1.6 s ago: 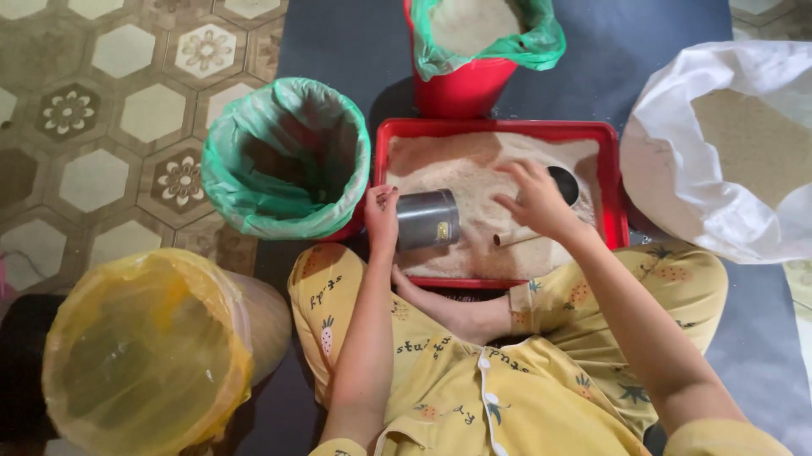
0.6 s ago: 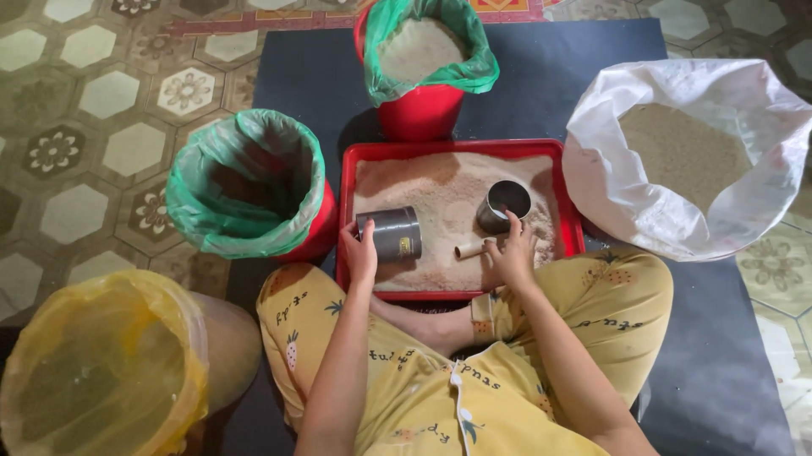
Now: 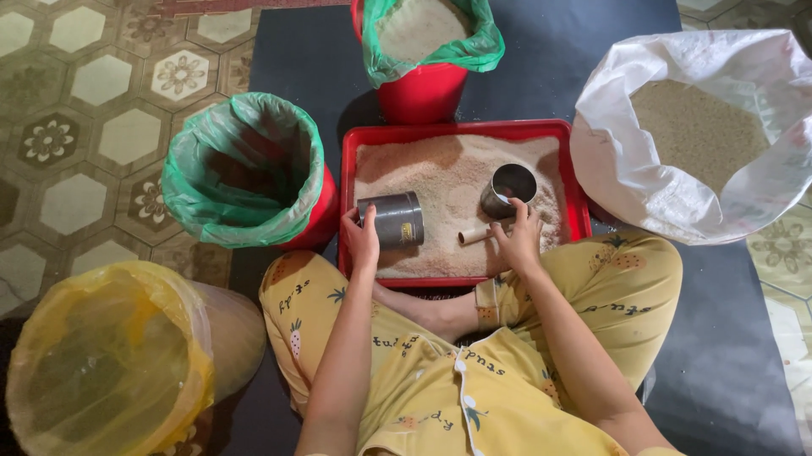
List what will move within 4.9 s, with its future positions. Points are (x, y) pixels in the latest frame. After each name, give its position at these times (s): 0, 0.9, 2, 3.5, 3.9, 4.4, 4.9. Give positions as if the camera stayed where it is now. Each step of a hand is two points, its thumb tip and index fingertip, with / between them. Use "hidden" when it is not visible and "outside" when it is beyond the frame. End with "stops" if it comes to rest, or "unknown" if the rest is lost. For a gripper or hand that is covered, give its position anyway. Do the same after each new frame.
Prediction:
shiny steel cup: (509, 190) (487, 192) (488, 185) (514, 193) (512, 183) (510, 182) (508, 176)
red bucket with green liner, filled with grain: (425, 48) (425, 48) (402, 31) (349, 41) stops
left hand: (373, 205)/(358, 209) (413, 195)/(393, 171) (393, 60)/(384, 56) (434, 231)/(407, 198) (441, 230)/(407, 192) stops
right hand: (491, 226)/(509, 199) (484, 225)/(493, 207) (488, 229)/(496, 211) (520, 226)/(533, 203) (509, 212)/(521, 191) (515, 212)/(517, 200) (515, 205)/(517, 195)

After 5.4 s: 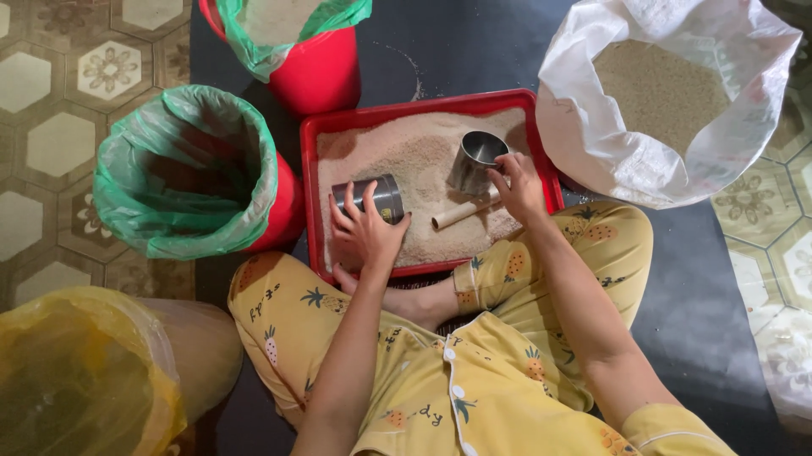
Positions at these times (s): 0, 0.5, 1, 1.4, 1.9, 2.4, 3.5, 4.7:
dark grey metal cup with gold label: (368, 200) (368, 200) (368, 200) (374, 198) (373, 197) (376, 190) (375, 160) (431, 135)
shiny steel cup: (477, 162) (478, 163) (480, 158) (474, 158) (482, 164) (474, 168) (429, 176) (441, 186)
left hand: (410, 216)/(376, 183) (409, 213)/(363, 183) (418, 211)/(360, 181) (416, 214)/(355, 183) (416, 209)/(355, 178) (415, 202)/(359, 173) (390, 169)/(324, 156) (435, 179)/(458, 126)
right hand: (487, 173)/(495, 163) (465, 196)/(500, 143) (464, 189)/(499, 132) (462, 188)/(489, 133) (465, 177)/(510, 141) (456, 191)/(489, 143) (428, 200)/(418, 191) (467, 207)/(468, 199)

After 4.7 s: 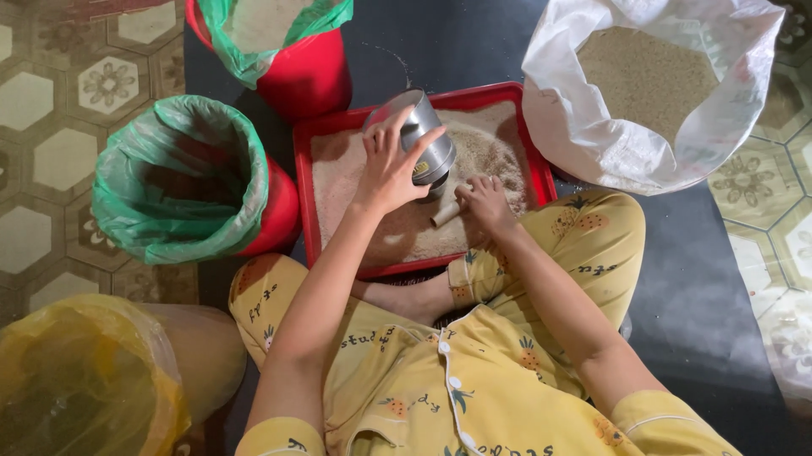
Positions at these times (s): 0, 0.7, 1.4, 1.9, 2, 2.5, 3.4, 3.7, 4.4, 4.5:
dark grey metal cup with gold label: (411, 137) (351, 197) (366, 209) stops
shiny steel cup: (433, 190) (433, 190) (432, 174) (424, 175) (388, 177) (135, 200) (56, 178) (269, 156) (449, 193) (448, 196)
short beige tube: (454, 209) (423, 153) (496, 195) (488, 196) (488, 196) (486, 200) (491, 202) (512, 189) stops
left hand: (424, 180)/(441, 126) (384, 218)/(335, 179) (454, 198)/(423, 149) (450, 196)/(402, 146) (425, 194)/(356, 148) (171, 190)/(74, 141) (112, 191)/(134, 138) (302, 185)/(254, 101) (449, 215)/(429, 167) (422, 209)/(389, 174)
right hand: (460, 206)/(461, 198) (443, 167)/(436, 152) (480, 205)/(479, 187) (480, 205)/(480, 186) (479, 205)/(480, 186) (479, 204)/(482, 190) (478, 205)/(480, 193) (469, 195)/(472, 179) (447, 218)/(459, 207) (454, 204)/(462, 201)

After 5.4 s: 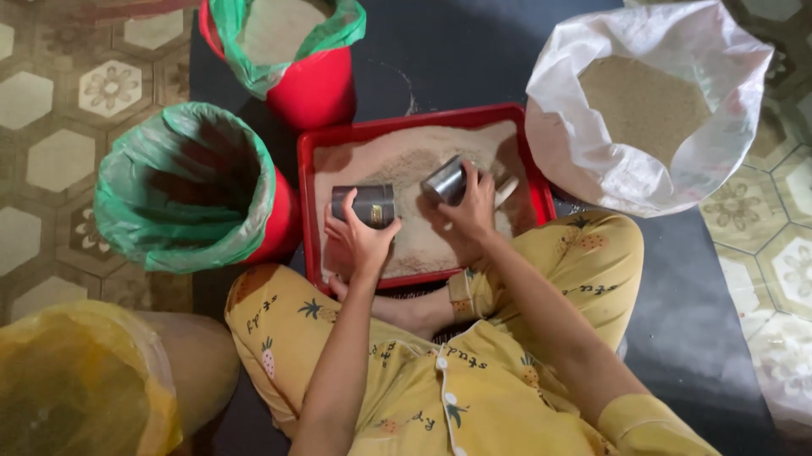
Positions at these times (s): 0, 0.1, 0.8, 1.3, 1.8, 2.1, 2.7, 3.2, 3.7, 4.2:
dark grey metal cup with gold label: (363, 205) (357, 203) (401, 203) (385, 201) (372, 180) (382, 169) (402, 139) (373, 197) (364, 209) (362, 213)
shiny steel cup: (448, 181) (473, 167) (461, 193) (476, 179) (438, 198) (436, 194) (440, 195) stops
short beige tube: (502, 194) (502, 194) (502, 194) (502, 194) (502, 194) (502, 194) (502, 194) (497, 201) (439, 181) (482, 219)
left hand: (401, 222)/(355, 191) (396, 218)/(352, 193) (435, 220)/(392, 190) (390, 203)/(348, 201) (392, 191)/(337, 172) (420, 192)/(366, 154) (427, 180)/(410, 132) (400, 220)/(378, 184) (402, 226)/(376, 185) (458, 224)/(424, 171)
right hand: (439, 208)/(470, 159) (456, 192)/(480, 151) (445, 218)/(466, 177) (454, 196)/(489, 161) (432, 217)/(427, 204) (431, 215)/(429, 211) (475, 197)/(484, 181) (479, 200)/(517, 177) (465, 195)/(459, 179) (489, 210)/(491, 187)

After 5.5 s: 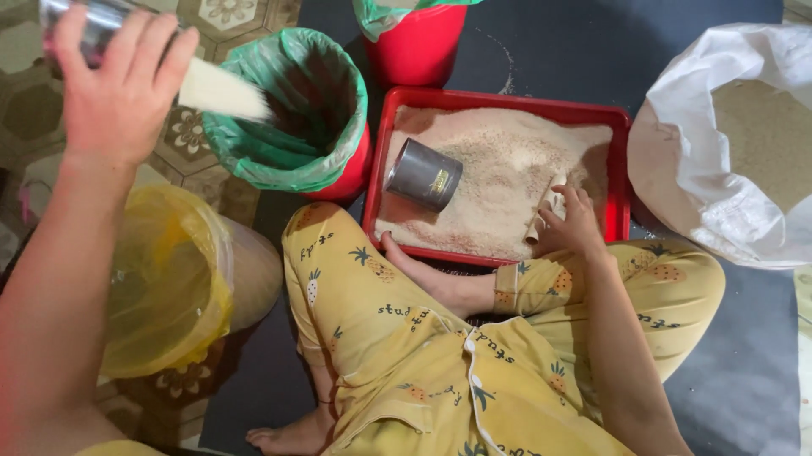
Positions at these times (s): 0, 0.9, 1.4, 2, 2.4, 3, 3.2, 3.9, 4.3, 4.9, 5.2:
dark grey metal cup with gold label: (424, 175) (424, 175) (424, 175) (462, 175) (455, 171) (466, 136) (475, 130) (509, 119) (441, 177) (436, 175) (433, 175)
shiny steel cup: (108, 35) (509, 198) (525, 175) (535, 175) (554, 162) (509, 171) (508, 173) (516, 179) stops
short beige tube: (547, 209) (570, 195) (570, 195) (570, 195) (570, 195) (570, 195) (570, 195) (563, 200) (572, 183) (513, 174) (522, 208)
left hand: (176, 54)/(184, 22) (529, 208)/(482, 161) (496, 193)/(466, 152) (497, 195)/(453, 156) (457, 164)/(412, 162) (500, 164)/(450, 107) (507, 164)/(467, 102) (518, 171)/(555, 129) (469, 203)/(448, 156) (466, 198)/(437, 158) (463, 196)/(434, 158)
right hand: (544, 212)/(555, 189) (507, 252)/(530, 178) (522, 213)/(547, 154) (507, 200)/(565, 173) (521, 187)/(584, 168) (485, 222)/(492, 186) (483, 223)/(491, 187) (535, 207)/(564, 205) (546, 199)/(569, 197) (535, 189)/(531, 172) (541, 207)/(536, 195)

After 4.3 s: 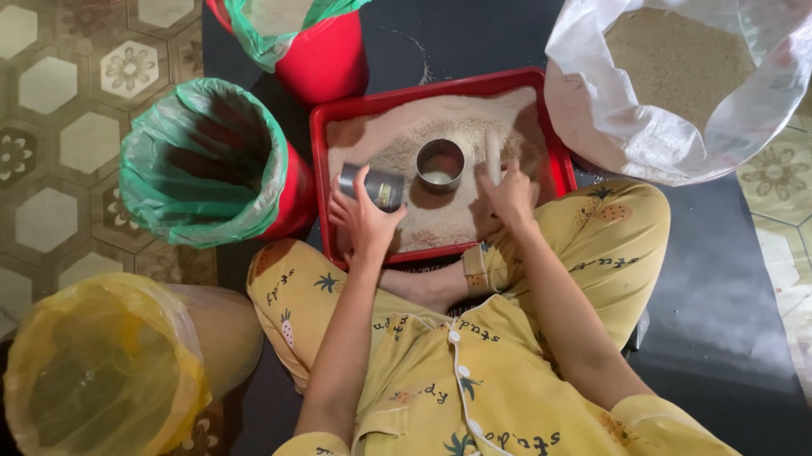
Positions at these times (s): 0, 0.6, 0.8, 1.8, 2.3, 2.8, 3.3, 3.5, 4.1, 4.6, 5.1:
dark grey metal cup with gold label: (372, 187) (367, 186) (364, 187) (343, 194) (343, 194) (343, 194) (343, 194) (343, 194) (343, 194) (366, 190) (397, 170)
shiny steel cup: (439, 166) (439, 166) (439, 166) (382, 182) (134, 248) (143, 199) (110, 155) (166, 160) (423, 185) (488, 129) (470, 155)
short beige tube: (492, 160) (435, 166) (452, 196) (462, 189) stops
left hand: (405, 204)/(368, 166) (402, 200)/(362, 171) (399, 199)/(359, 171) (419, 202)/(347, 157) (192, 242)/(75, 230) (173, 217)/(132, 157) (139, 181)/(169, 123) (212, 168)/(200, 113) (452, 198)/(405, 157) (409, 209)/(362, 166) (435, 183)/(384, 156)
right hand: (479, 179)/(501, 172) (464, 173)/(456, 159) (474, 189)/(466, 179) (479, 195)/(484, 172) (472, 197)/(474, 182) (458, 207)/(459, 190) (458, 209)/(460, 190) (459, 207)/(462, 188) (431, 237)/(441, 177) (502, 131)/(504, 133) (490, 155)/(492, 158)

